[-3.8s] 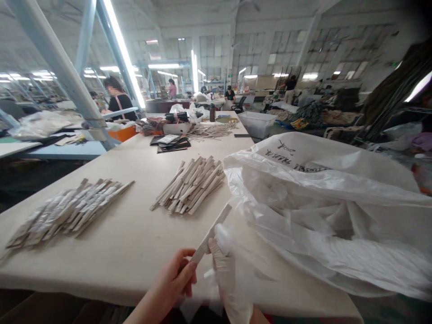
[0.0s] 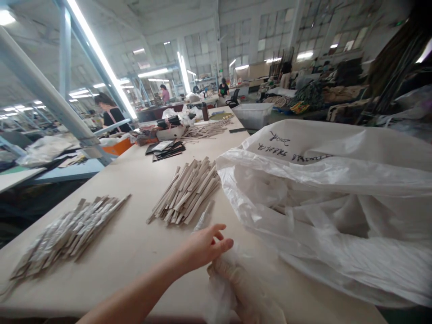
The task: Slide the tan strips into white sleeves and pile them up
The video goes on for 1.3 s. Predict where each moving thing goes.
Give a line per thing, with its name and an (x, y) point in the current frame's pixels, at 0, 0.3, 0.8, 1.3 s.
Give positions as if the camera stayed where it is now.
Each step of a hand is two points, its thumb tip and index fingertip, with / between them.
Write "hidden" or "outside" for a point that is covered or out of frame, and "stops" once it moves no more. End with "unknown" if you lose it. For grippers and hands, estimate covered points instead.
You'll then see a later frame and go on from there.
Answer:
bunch of white sleeves: (224, 286) (236, 266) hidden hidden
left hand: (229, 243)/(228, 233) (231, 235)/(235, 234) (198, 207)/(200, 205) (172, 296)/(177, 301)
right hand: (217, 264)/(215, 262) (221, 267)/(221, 274) unknown

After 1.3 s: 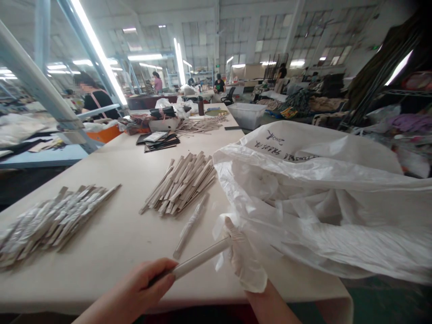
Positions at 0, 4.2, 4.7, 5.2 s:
tan strip: (197, 260) (197, 225) stops
handful of tan strips: hidden (167, 188) (162, 201) (166, 254)
left hand: (173, 278)/(175, 283) (173, 191)/(170, 184) (177, 204)/(175, 203) (185, 265)/(179, 273)

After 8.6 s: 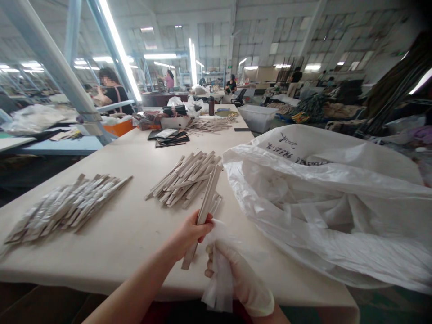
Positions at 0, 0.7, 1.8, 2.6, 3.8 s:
bunch of white sleeves: (220, 272) hidden (228, 250) (201, 277) (203, 276)
handful of tan strips: (203, 216) (207, 213) (185, 243) (185, 239) (190, 237)
left hand: (213, 226)/(211, 221) (214, 227)/(214, 228) (189, 251)/(181, 266) (182, 251)/(181, 259) (189, 255)/(190, 257)

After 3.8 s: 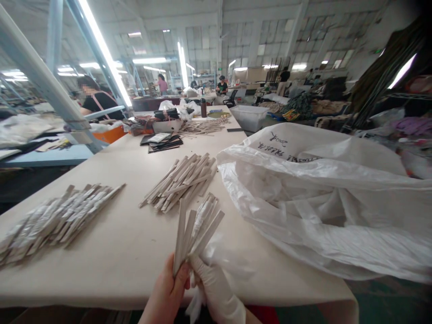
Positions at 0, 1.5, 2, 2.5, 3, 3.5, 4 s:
bunch of white sleeves: (201, 283) (218, 274) (217, 267) (222, 279) (228, 253) (213, 270) (210, 268)
handful of tan strips: (187, 243) (215, 235) (209, 229) (212, 221) (188, 262) (189, 246) (184, 249)
left hand: (187, 262)/(187, 264) (219, 245)/(217, 246) (215, 239)/(213, 243) (215, 231)/(212, 235) (190, 274)/(189, 287) (192, 260)/(193, 269) (189, 259)/(185, 273)
right hand: (197, 250)/(198, 274) (223, 241)/(218, 231) (220, 239)/(215, 236) (217, 240)/(212, 250) (225, 223)/(223, 232) (208, 240)/(210, 253) (216, 230)/(205, 239)

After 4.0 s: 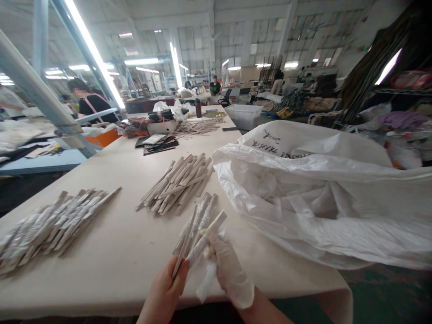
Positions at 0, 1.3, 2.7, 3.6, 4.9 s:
bunch of white sleeves: (208, 268) hidden (226, 248) (223, 256) hidden
handful of tan strips: (182, 250) (208, 229) (194, 253) (194, 246) hidden
left hand: (187, 260)/(183, 275) (210, 238)/(205, 248) (189, 269)/(192, 281) (184, 265)/(184, 273) unknown

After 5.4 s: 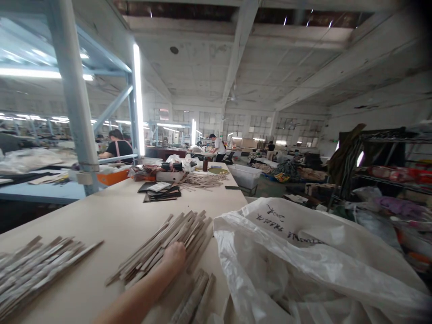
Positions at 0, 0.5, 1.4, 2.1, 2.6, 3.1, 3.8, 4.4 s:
handful of tan strips: (178, 248) (137, 305) outside outside outside outside outside outside
left hand: (185, 249)/(186, 249) (161, 284)/(158, 292) outside outside outside outside outside outside

